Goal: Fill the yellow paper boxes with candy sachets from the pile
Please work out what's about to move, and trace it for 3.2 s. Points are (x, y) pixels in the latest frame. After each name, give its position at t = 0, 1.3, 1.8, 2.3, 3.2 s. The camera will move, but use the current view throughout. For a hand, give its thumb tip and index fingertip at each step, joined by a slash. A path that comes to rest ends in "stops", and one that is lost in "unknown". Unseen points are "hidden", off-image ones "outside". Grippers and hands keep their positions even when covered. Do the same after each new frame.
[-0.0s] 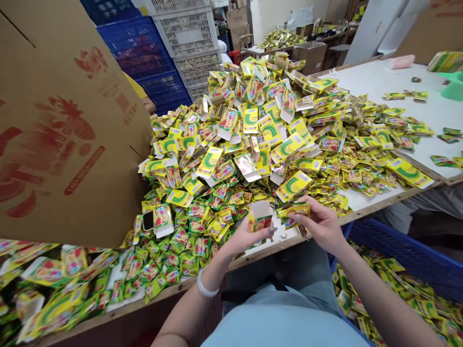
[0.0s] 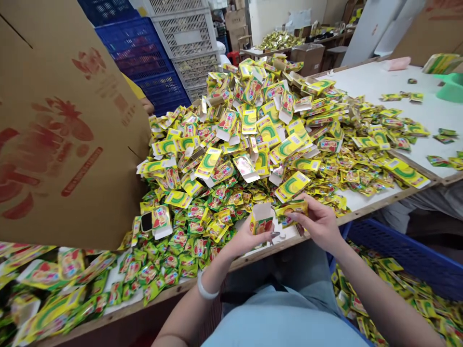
yellow paper box: (263, 219) (268, 235) (274, 241) hidden hidden
bunch of candy sachets: (292, 209) (277, 224) hidden hidden hidden
bunch of candy sachets: hidden hidden hidden (214, 231) (252, 215)
left hand: (276, 234)/(270, 225) (284, 253)/(268, 203) (294, 263)/(274, 210) (222, 230)/(212, 220) (244, 219)/(242, 209)
right hand: (285, 216)/(284, 215) (276, 228)/(272, 229) (286, 245)/(277, 248) (285, 196)/(288, 195) (246, 223)/(250, 211)

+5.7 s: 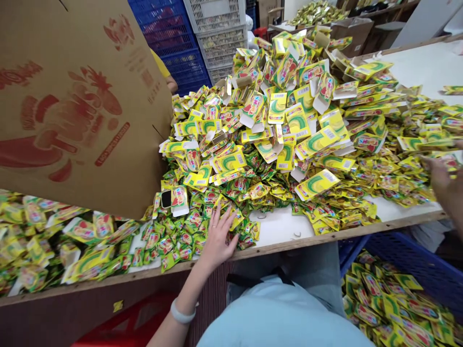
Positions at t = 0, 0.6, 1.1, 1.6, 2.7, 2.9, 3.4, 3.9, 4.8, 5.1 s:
yellow paper box: (229, 162) (229, 162) (229, 162) (228, 164) (275, 229) (277, 231) (287, 243) hidden hidden hidden
bunch of candy sachets: hidden (230, 212) (264, 217) (286, 216) (286, 219) (288, 226) hidden hidden hidden hidden
bunch of candy sachets: hidden hidden hidden hidden hidden hidden hidden (235, 219) (280, 216) (312, 220)
left hand: (237, 231)/(240, 211) (228, 216)/(233, 208) (261, 221)/(266, 213) (227, 187)/(232, 183) (295, 244)/(281, 199) (293, 246)/(282, 201) (300, 261)/(285, 210) (236, 222)/(235, 210) (275, 213)/(280, 217) (301, 204)/(305, 195)

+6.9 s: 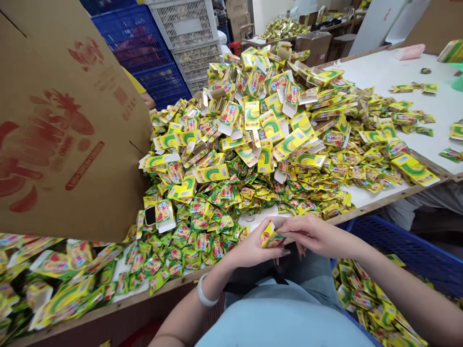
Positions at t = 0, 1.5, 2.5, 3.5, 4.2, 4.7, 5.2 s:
yellow paper box: (211, 173) (211, 173) (243, 200) (261, 237) (331, 181) hidden hidden
bunch of candy sachets: hidden hidden hidden hidden hidden (240, 203) (259, 212)
left hand: (287, 254)/(284, 221) (247, 214)/(253, 220) (242, 211)/(235, 198) (280, 253)/(276, 232) (269, 225)/(263, 202) (240, 203)/(240, 212) (255, 208)/(261, 215)
right hand: (286, 238)/(280, 248) (268, 235)/(256, 237) (266, 222)/(254, 218) (272, 230)/(265, 233) (341, 183)/(340, 183) (294, 205)/(297, 209) (272, 228)/(260, 224)

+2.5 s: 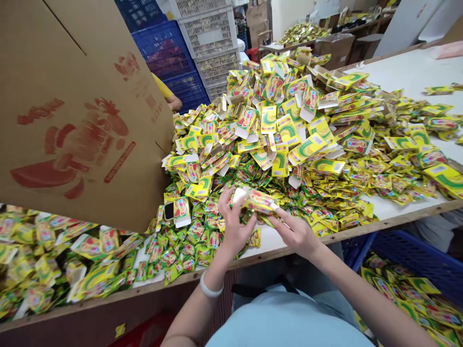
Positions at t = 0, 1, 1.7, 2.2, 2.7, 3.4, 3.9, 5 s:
yellow paper box: (257, 200) (274, 239) (350, 186) hidden hidden hidden hidden hidden
yellow paper box: (306, 148) (306, 148) (306, 148) (306, 148) (306, 148) (306, 148) (257, 179) (276, 228)
bunch of candy sachets: hidden hidden hidden (253, 204) (272, 214) (307, 211) (319, 203) hidden
left hand: (255, 212)/(249, 198) (293, 257)/(289, 235) (281, 228)/(276, 205) (252, 204)/(252, 213) (268, 209)/(273, 218) (287, 158)/(275, 154) (268, 187)/(269, 179) (288, 250)/(286, 229)
right hand: (278, 225)/(267, 220) (285, 233)/(277, 235) (361, 189)/(361, 189) (308, 209)/(311, 214) (285, 231)/(272, 226) (303, 217)/(299, 213) (316, 206)/(316, 206) (290, 233)/(283, 236)

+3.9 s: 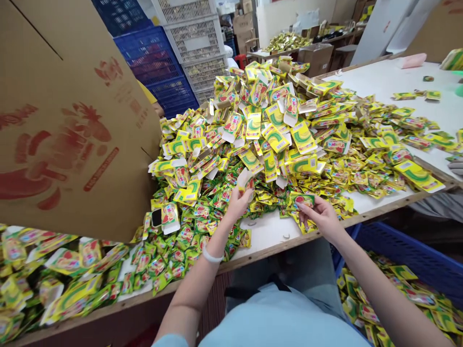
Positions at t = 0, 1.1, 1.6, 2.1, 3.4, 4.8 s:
yellow paper box: (245, 181) (262, 227) (350, 170) hidden hidden hidden
yellow paper box: (276, 138) (276, 138) (276, 138) (276, 138) (276, 138) (275, 236)
left hand: (255, 188)/(257, 181) (276, 248)/(274, 228) (297, 267)/(319, 249) (256, 239)/(272, 236) (264, 172)/(277, 164) (289, 269)/(290, 237)
right hand: (299, 204)/(300, 204) (276, 231)/(270, 234) (356, 176)/(353, 169) (295, 203)/(290, 195) (294, 208)/(292, 207) (290, 245)/(286, 253)

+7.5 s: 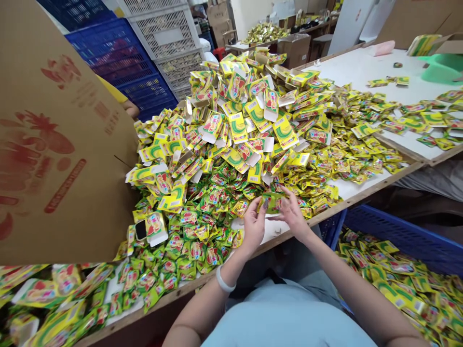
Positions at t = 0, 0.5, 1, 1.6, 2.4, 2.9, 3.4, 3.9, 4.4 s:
yellow paper box: hidden (278, 163) (264, 196) (265, 215) (267, 244) (268, 252) (273, 248) (329, 166) hidden
bunch of candy sachets: (271, 202) (306, 197) (288, 205) (301, 191) (274, 229) (276, 235) hidden hidden hidden
left hand: (266, 204)/(268, 198) (278, 171)/(279, 166) (254, 202)/(259, 198) unknown
right hand: (277, 201)/(278, 193) (307, 194)/(305, 197) (291, 202)/(285, 205) (290, 195)/(294, 194) (279, 225)/(280, 231) (285, 240)/(283, 237) (291, 257)/(286, 263) (333, 174)/(335, 171) (280, 195)/(278, 189)

